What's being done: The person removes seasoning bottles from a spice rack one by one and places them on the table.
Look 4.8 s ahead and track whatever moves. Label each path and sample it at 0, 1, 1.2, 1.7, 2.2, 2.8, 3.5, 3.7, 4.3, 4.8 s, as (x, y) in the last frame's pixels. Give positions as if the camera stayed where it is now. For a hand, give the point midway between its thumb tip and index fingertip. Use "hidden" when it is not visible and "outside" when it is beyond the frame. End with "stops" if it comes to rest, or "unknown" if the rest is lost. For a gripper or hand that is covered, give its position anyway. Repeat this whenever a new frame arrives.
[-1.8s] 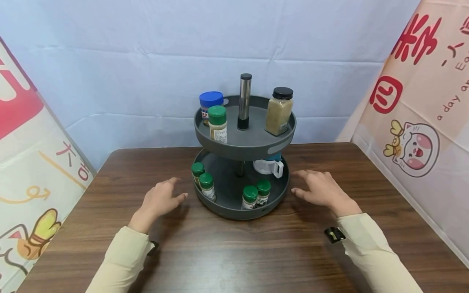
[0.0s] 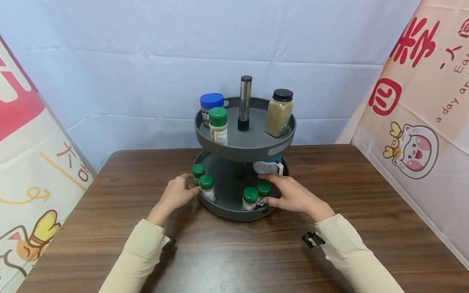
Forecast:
small green-capped spice bottle: (262, 194) (262, 194) (262, 194) (263, 192) (265, 186) (278, 182) (300, 175) (304, 174) (311, 178) (312, 182)
right hand: (267, 187) (265, 192) (265, 191) (267, 186) (268, 179) (283, 175) (307, 168) (310, 168) (318, 172) (319, 176)

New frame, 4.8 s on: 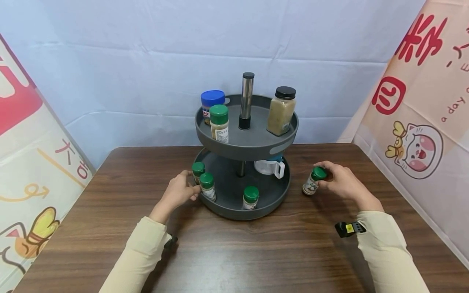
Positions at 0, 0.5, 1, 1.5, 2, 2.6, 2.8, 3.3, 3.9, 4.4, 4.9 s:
right hand: (321, 175) (319, 176) (318, 175) (318, 173) (315, 173) (299, 177) (293, 181) (276, 190) (258, 191) (249, 198) (248, 197)

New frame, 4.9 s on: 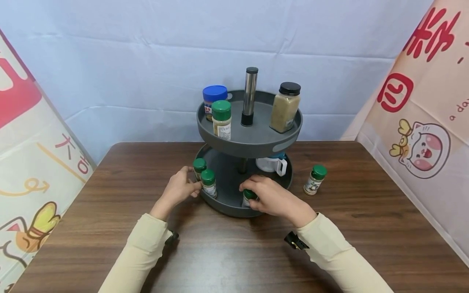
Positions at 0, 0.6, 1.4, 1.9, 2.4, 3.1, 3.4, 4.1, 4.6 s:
small green-capped spice bottle: (249, 197) (250, 196) (255, 189) (268, 184) (285, 183) (305, 186) (310, 187) (321, 192) (327, 193)
right hand: (249, 195) (250, 193) (255, 181) (271, 180) (289, 178) (308, 179) (314, 182) (327, 186) (332, 188)

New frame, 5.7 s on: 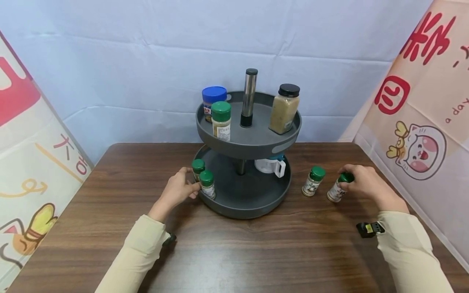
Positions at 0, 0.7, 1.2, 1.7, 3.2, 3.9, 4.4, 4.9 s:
right hand: (344, 179) (344, 176) (340, 174) (325, 171) (289, 165) (286, 167) stops

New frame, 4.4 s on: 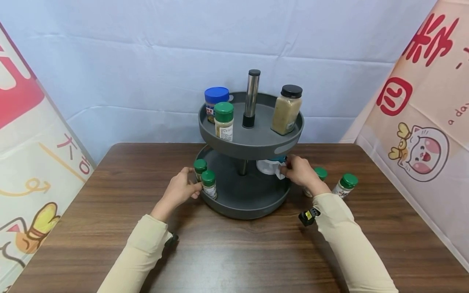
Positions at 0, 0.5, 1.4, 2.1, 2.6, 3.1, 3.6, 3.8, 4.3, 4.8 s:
clear seasoning pot with teal lid and handle: (271, 165) (271, 166) (275, 161) (284, 155) (303, 142) (328, 145) (351, 150) (354, 150) (364, 154) (370, 171)
right hand: (289, 168) (289, 171) (291, 163) (296, 157) (319, 154) (344, 158) (366, 165) (371, 166) (380, 171) (386, 187)

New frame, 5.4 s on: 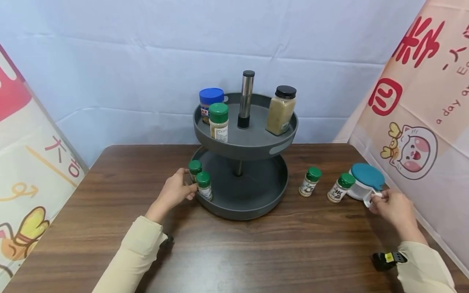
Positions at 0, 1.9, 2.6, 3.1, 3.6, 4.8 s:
left hand: (200, 177) (197, 178) (190, 185) (190, 188) (198, 187) (217, 177)
right hand: (380, 200) (361, 205) (326, 201) (305, 192) (292, 180) (291, 179)

